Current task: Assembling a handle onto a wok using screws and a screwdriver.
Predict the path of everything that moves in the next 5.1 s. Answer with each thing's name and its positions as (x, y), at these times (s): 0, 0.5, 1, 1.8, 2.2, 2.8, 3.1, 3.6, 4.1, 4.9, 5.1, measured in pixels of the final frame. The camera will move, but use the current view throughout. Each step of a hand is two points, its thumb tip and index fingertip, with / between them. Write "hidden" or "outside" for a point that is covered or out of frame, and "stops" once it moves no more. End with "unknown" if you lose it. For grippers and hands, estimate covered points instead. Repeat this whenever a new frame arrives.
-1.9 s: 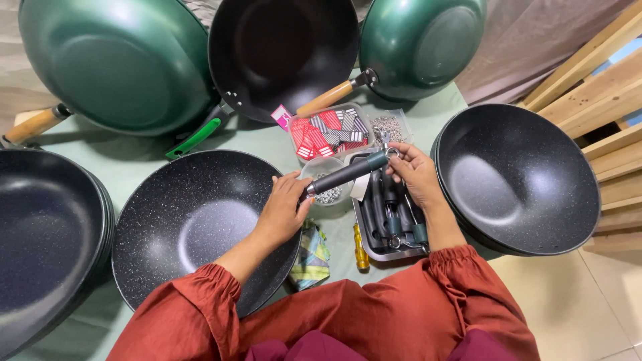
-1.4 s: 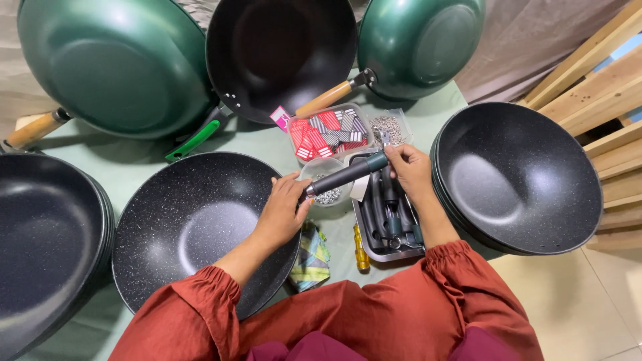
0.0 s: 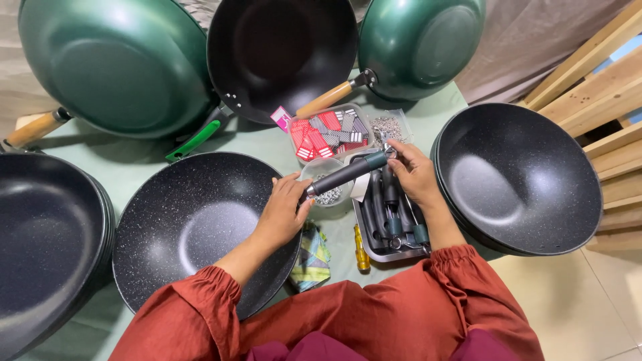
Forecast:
right hand: (390, 157)/(391, 138) (388, 154)/(384, 149) (388, 152)/(386, 145) (389, 148)/(390, 160) (390, 157)/(387, 147) (392, 154)/(388, 156) (389, 152)/(392, 168) (393, 163)/(392, 149) (390, 153)/(389, 164) (390, 161)/(390, 147) (390, 161)/(388, 147)

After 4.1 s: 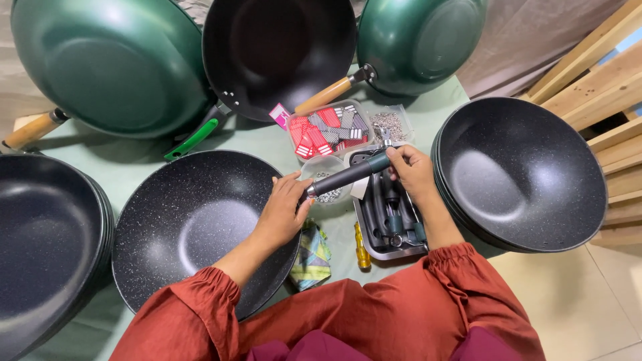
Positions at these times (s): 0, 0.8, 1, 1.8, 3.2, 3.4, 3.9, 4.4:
right hand: (390, 149)/(390, 160) (390, 157)/(390, 143) (391, 157)/(388, 143) (391, 159)/(392, 144) (391, 166)/(390, 148) (391, 162)/(389, 146) (392, 158)/(385, 151) (390, 152)/(392, 170)

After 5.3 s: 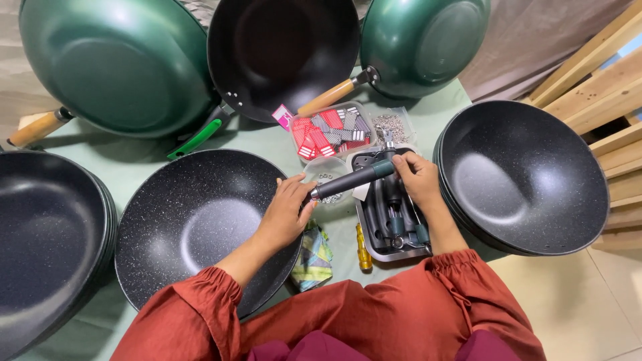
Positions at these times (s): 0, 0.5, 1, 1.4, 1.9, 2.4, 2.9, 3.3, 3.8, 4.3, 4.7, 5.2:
left hand: (315, 204)/(315, 184) (314, 204)/(314, 185) (314, 203)/(314, 183) (313, 204)/(313, 184) (313, 203)/(314, 185) (315, 203)/(315, 186) (318, 197)/(314, 185) (327, 153)/(328, 147) (373, 123)/(374, 120) (377, 127)/(379, 121) (377, 126)/(379, 119) (376, 122)/(379, 113)
right hand: (395, 155)/(395, 168) (394, 167)/(397, 149) (393, 163)/(392, 150) (393, 159)/(389, 158) (394, 156)/(394, 171) (393, 155)/(396, 175) (403, 132)/(399, 140) (390, 111)/(388, 113) (393, 117)/(393, 118) (392, 116)/(391, 118) (395, 115)/(394, 117) (395, 109)/(394, 113)

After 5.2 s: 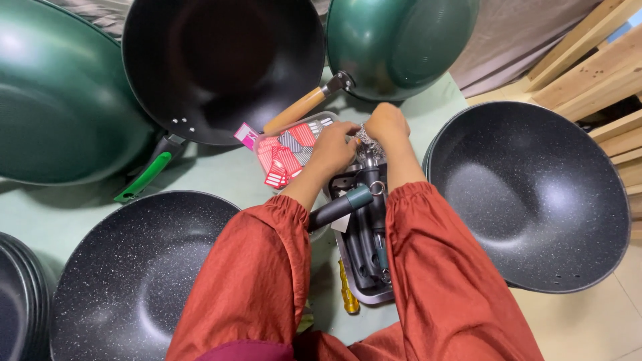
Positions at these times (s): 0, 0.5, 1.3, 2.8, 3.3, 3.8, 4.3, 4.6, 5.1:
red striped tag: hidden hidden (300, 162) (314, 192) (332, 213) (338, 214) (334, 205) stops
small metal ball chain: hidden (352, 112) hidden (326, 167) (329, 186) (339, 198) (345, 200) (356, 195) (343, 196)
left hand: (356, 140)/(359, 128) (352, 121)/(353, 110) (284, 164)/(295, 158) (314, 175)/(314, 166) (334, 187)/(335, 179) (341, 188)/(341, 181) (346, 195)/(340, 183) stops
right hand: (377, 122)/(377, 125) (355, 106)/(352, 107) (304, 150)/(307, 153) (334, 162)/(325, 152) (334, 181)/(327, 173) (342, 204)/(337, 196) (349, 205)/(347, 198) (361, 196)/(359, 190) (348, 202)/(344, 193)

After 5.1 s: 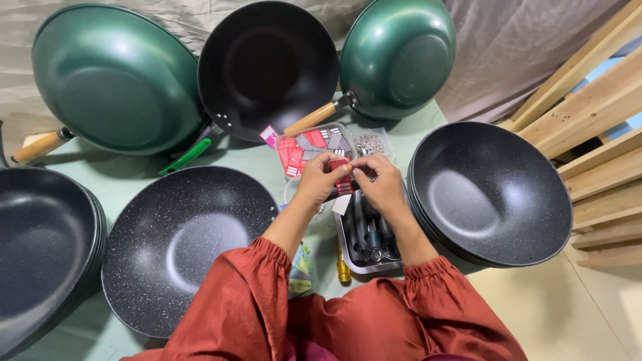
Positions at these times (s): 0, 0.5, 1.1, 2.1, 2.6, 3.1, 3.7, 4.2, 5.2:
red striped tag: (341, 178) (345, 190) (344, 189) (328, 208) (315, 213) (314, 217) (313, 217) (313, 215) (311, 204)
small metal ball chain: (351, 165) (356, 166) (358, 171) (335, 177) (317, 184) (313, 188) (312, 190) (310, 189) (302, 186)
left hand: (352, 168)/(347, 160) (358, 177)/(355, 169) (353, 176)/(352, 167) (331, 191)/(330, 185) (315, 196)/(321, 186) (312, 200)/(317, 191) (311, 203)/(316, 192) (308, 190)/(313, 189) (296, 185)/(303, 176)
right hand: (354, 170)/(352, 163) (361, 165)/(358, 157) (361, 168)/(356, 180) (342, 175)/(339, 176) (323, 185)/(319, 187) (317, 189)/(315, 189) (318, 193)/(316, 194) (315, 196)/(314, 190) (310, 197)/(308, 185)

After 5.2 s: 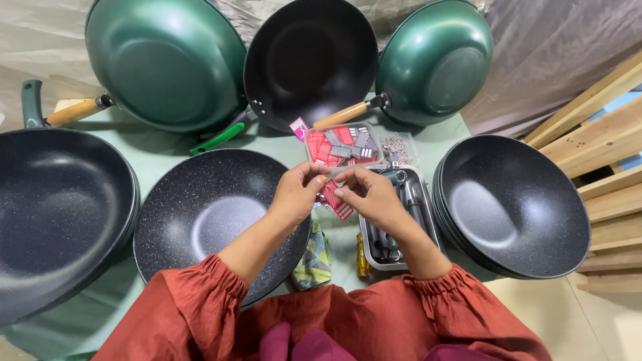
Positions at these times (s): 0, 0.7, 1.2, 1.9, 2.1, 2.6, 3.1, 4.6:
red striped tag: (337, 200) (331, 196) (329, 199) (327, 188) (330, 189) hidden hidden hidden
small metal ball chain: (330, 180) (328, 184) (328, 187) (333, 181) (333, 181) (338, 178) (385, 186) (400, 182)
left hand: (324, 179)/(331, 171) (311, 178)/(325, 174) (316, 179)/(326, 178) (321, 176)/(332, 175) (325, 176)/(335, 174) (333, 174)/(341, 170) (378, 184)/(384, 181) (400, 182)/(397, 180)
right hand: (338, 192)/(337, 181) (348, 192)/(336, 182) (335, 195)/(334, 181) (341, 181)/(338, 173) (337, 183)/(334, 175) (337, 182)/(341, 174) (390, 187)/(389, 186) (396, 184)/(392, 182)

